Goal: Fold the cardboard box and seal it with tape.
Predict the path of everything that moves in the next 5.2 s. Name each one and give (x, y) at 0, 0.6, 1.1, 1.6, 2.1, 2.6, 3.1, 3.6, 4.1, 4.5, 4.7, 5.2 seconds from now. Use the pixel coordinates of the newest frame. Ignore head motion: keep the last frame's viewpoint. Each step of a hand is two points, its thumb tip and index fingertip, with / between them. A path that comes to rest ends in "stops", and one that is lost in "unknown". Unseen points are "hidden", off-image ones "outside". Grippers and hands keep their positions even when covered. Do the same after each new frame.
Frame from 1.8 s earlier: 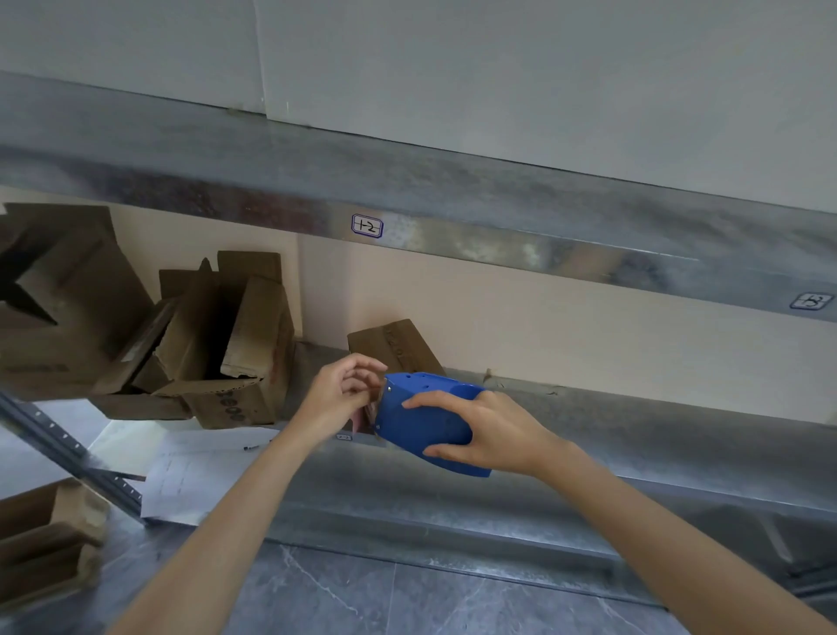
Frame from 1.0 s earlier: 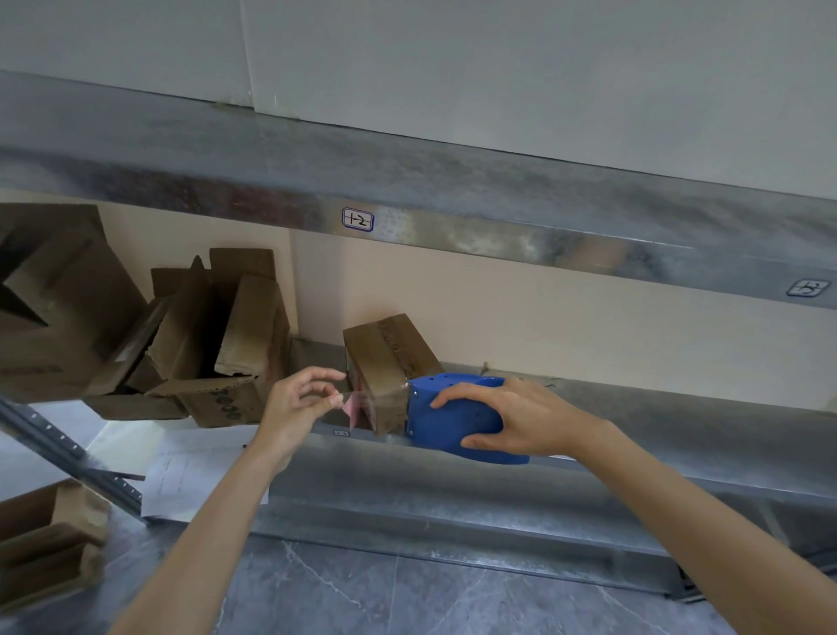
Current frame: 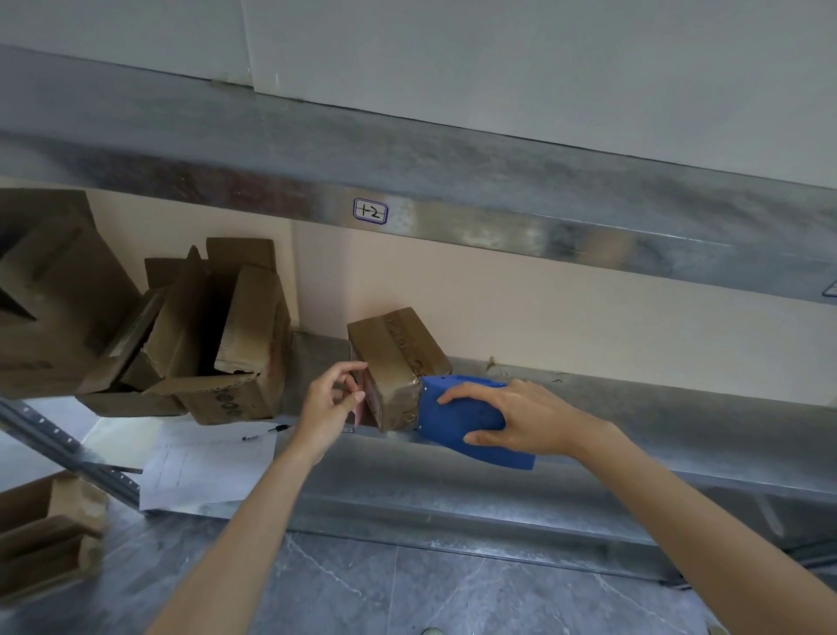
small brown cardboard box: (396, 363) (395, 357) (393, 348) (392, 347) (398, 355) (409, 351) (437, 352) (433, 355) (423, 350) stops
blue tape dispenser: (473, 419) (465, 416) (462, 406) (457, 406) (450, 411) (466, 399) (524, 391) (522, 390) (520, 390) (516, 387) (505, 385) (491, 380)
left hand: (359, 395)/(368, 367) (372, 393)/(378, 369) (374, 395)/(377, 369) (406, 410)/(381, 366) (372, 409)/(378, 366) (386, 408)/(382, 363) stops
right hand: (462, 424)/(440, 389) (456, 428)/(436, 395) (453, 419)/(433, 388) (455, 423)/(431, 376) (442, 424)/(412, 385) (460, 410)/(429, 375) (513, 404)/(481, 371) (513, 402)/(482, 370) (515, 404)/(487, 370) (503, 393)/(477, 358) (485, 395)/(462, 358) (474, 414)/(457, 368)

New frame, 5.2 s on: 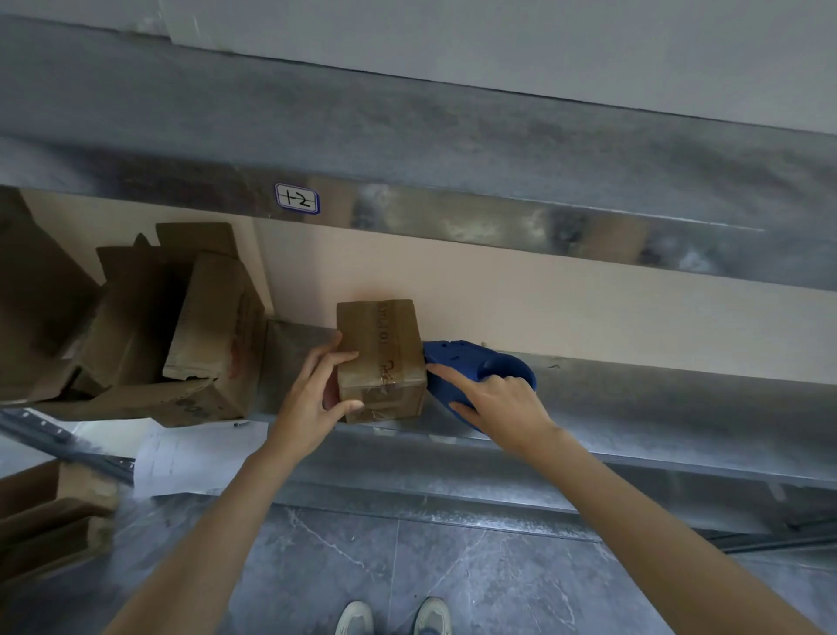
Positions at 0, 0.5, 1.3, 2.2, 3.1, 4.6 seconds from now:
left hand: (362, 403)/(358, 356) (362, 402)/(354, 356) (370, 400)/(355, 347) (366, 376)/(356, 349) (348, 373)/(354, 346) (373, 388)/(356, 346)
right hand: (460, 411)/(440, 362) (463, 386)/(458, 336) (413, 390)/(412, 335) (392, 371)/(397, 351) (417, 360)/(399, 347) (392, 383)/(399, 348)

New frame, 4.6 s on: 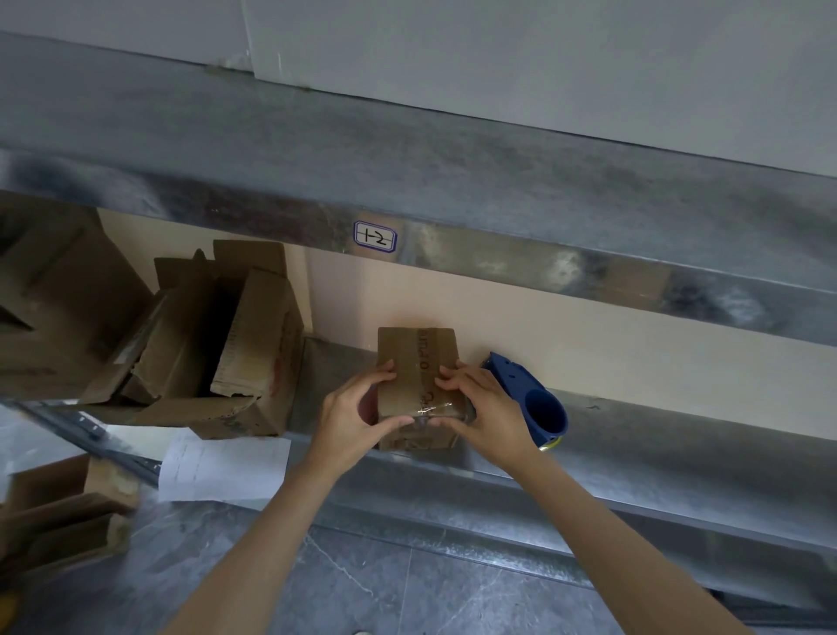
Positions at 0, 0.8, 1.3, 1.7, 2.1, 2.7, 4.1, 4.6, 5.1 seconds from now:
small brown cardboard box: (418, 386) (408, 391) (395, 393) (399, 392) (410, 397) (411, 394) (426, 391) stops
blue tape dispenser: (528, 401) (528, 401) (528, 401) (528, 401) (528, 401) (528, 401) (511, 402) stops
left hand: (413, 419)/(396, 373) (392, 419)/(381, 368) (376, 420)/(351, 379) (391, 434)/(362, 370) (363, 409)/(372, 369) (406, 407)/(388, 353) (414, 408)/(396, 368) stops
right hand: (432, 416)/(439, 379) (424, 444)/(424, 387) (392, 440)/(393, 395) (441, 417)/(428, 366) (433, 433)/(440, 393) (430, 448)/(432, 374) (493, 406)/(502, 379) (502, 421)/(507, 372) (507, 418)/(507, 357)

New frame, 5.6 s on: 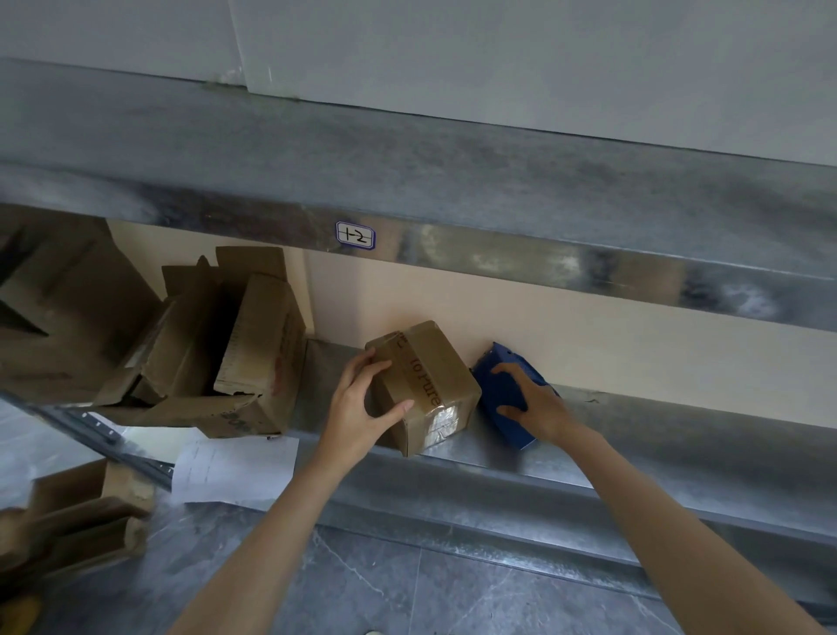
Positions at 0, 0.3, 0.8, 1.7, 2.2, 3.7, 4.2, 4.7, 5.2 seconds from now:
blue tape dispenser: (514, 395) (525, 397) (499, 386) (422, 464) (462, 467) (574, 438) (568, 439) stops
left hand: (410, 403)/(392, 365) (411, 403)/(394, 368) (400, 371)/(402, 348) (384, 414)/(398, 405) (382, 409)/(392, 406) (391, 425)/(387, 401) (397, 427)/(405, 396) (390, 409)/(402, 401) (392, 407)/(396, 402)
right hand: (501, 406)/(495, 370) (519, 401)/(505, 370) (494, 387)/(484, 349) (421, 474)/(403, 423) (458, 475)/(428, 428) (561, 443)/(536, 402) (557, 446)/(532, 403) stops

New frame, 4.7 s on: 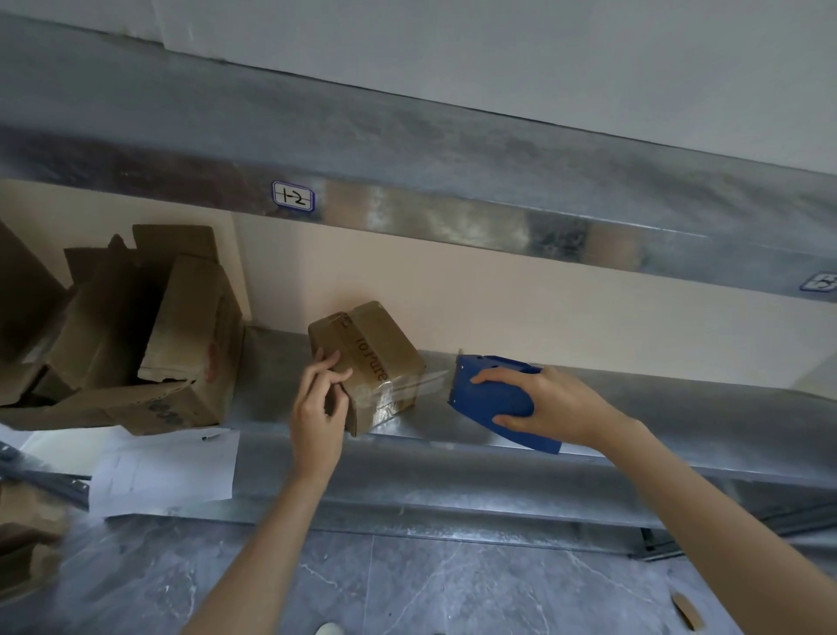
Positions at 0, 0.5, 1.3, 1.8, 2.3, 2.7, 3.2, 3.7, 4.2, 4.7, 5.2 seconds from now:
small brown cardboard box: (368, 365) (366, 365) (363, 363) (349, 372) (350, 371) (349, 371) (351, 368) stops
blue tape dispenser: (504, 401) (502, 403) (504, 405) (473, 411) (475, 414) (457, 400) (445, 375) (448, 373) (445, 373) (460, 365) (460, 365)
left hand: (337, 388)/(349, 379) (338, 386)/(343, 381) (370, 413)/(347, 371) (331, 413)/(327, 361) (329, 414)/(326, 359) (329, 415)/(326, 360) (336, 412)/(328, 359) (343, 410)/(330, 358) (347, 414)/(333, 357) (344, 404)/(333, 359) (351, 396)/(335, 360)
right hand: (496, 413)/(473, 375) (494, 413)/(471, 375) (495, 416)/(470, 379) (467, 424)/(442, 388) (471, 430)/(446, 392) (447, 411)/(423, 377) (425, 409)/(413, 367) (441, 383)/(433, 346) (442, 378)/(445, 329) (381, 396)/(379, 350) (374, 393)/(380, 355)

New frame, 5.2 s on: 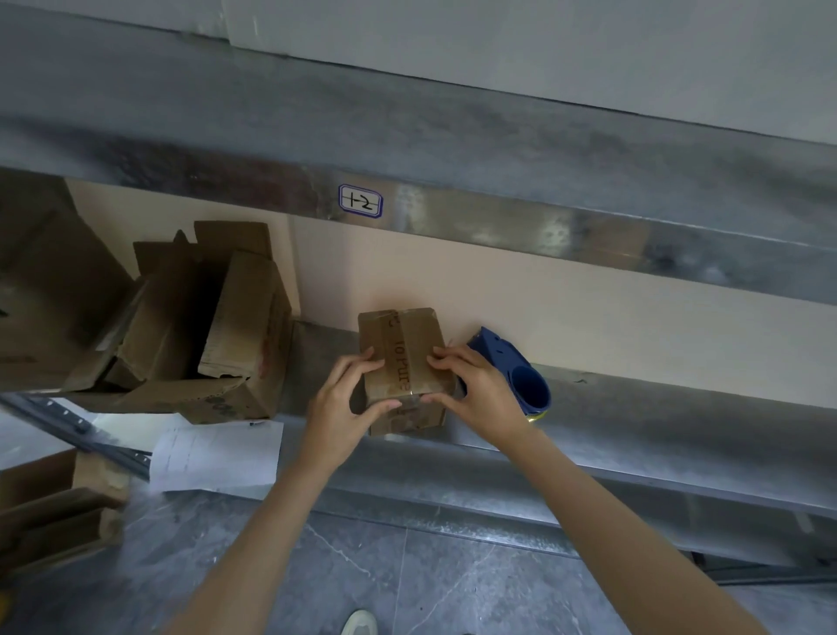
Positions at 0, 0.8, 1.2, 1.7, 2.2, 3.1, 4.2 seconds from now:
left hand: (399, 402)/(384, 363) (375, 383)/(382, 367) (369, 382)/(382, 365) (367, 385)/(382, 366) (379, 385)/(382, 368) (382, 395)/(347, 352) (394, 360)/(370, 317)
right hand: (422, 400)/(429, 359) (438, 368)/(432, 357) (451, 368)/(432, 356) (457, 373)/(432, 358) (439, 371)/(432, 359) (394, 421)/(403, 387) (410, 354)/(417, 326)

